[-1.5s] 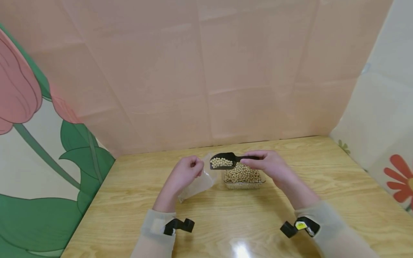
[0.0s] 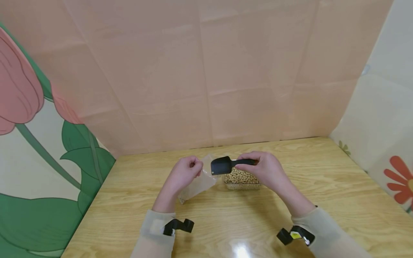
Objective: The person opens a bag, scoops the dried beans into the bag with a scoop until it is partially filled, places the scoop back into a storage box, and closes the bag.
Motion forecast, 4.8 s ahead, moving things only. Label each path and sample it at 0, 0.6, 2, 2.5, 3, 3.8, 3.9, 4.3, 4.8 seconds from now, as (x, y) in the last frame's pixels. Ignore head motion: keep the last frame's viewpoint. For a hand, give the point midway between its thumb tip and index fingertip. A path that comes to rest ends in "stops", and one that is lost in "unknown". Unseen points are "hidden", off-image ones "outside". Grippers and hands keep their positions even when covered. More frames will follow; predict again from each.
black plastic scoop: (229, 164) (229, 163) (261, 159) (269, 160) (270, 161) (261, 163) (260, 164) (257, 167) (254, 168)
right hand: (245, 164) (245, 163) (278, 158) (284, 158) (283, 159) (273, 162) (272, 162) (269, 164) (266, 167)

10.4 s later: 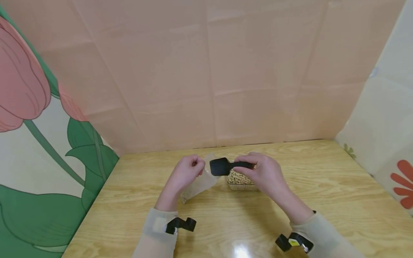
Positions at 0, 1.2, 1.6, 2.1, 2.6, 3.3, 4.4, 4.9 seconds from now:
black plastic scoop: (228, 166) (249, 161) (259, 164) (260, 168) (259, 171) (255, 173) stops
right hand: (242, 167) (267, 160) (275, 163) (274, 166) (272, 169) (267, 172) stops

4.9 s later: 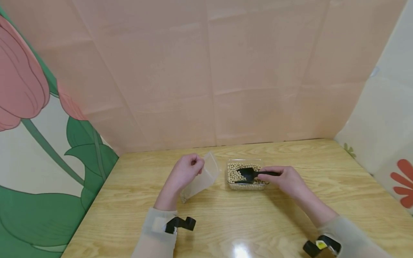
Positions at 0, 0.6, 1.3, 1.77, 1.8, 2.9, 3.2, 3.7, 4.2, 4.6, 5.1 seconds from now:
black plastic scoop: (253, 174) (255, 172) (256, 166) (253, 162) (253, 162) (235, 160) (232, 160) (229, 162) stops
right hand: (266, 174) (271, 172) (273, 167) (271, 163) (271, 162) (253, 159) (249, 160) (246, 161) (245, 164) stops

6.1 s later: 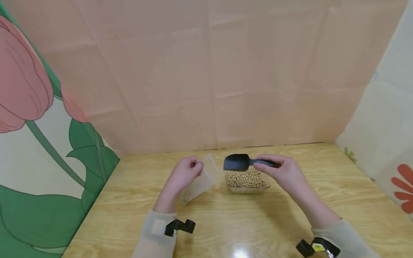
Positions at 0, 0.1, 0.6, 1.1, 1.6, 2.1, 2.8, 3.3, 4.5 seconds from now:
black plastic scoop: (245, 162) (247, 163) (256, 163) (260, 166) (262, 169) (264, 170) (259, 172) (256, 173) (254, 174)
right hand: (263, 161) (265, 162) (273, 162) (275, 165) (277, 167) (277, 168) (271, 170) (268, 173) (265, 173)

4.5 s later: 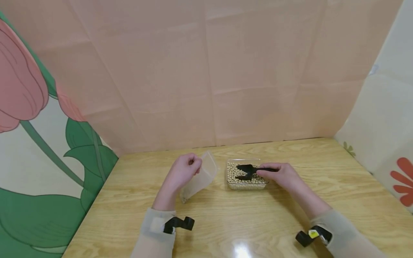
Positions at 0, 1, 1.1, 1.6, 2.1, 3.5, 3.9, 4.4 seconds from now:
black plastic scoop: (253, 171) (253, 166) (253, 165) (255, 161) (254, 158) (229, 158) stops
right hand: (264, 170) (269, 167) (269, 166) (272, 163) (271, 159) (245, 157) (244, 158) (242, 159)

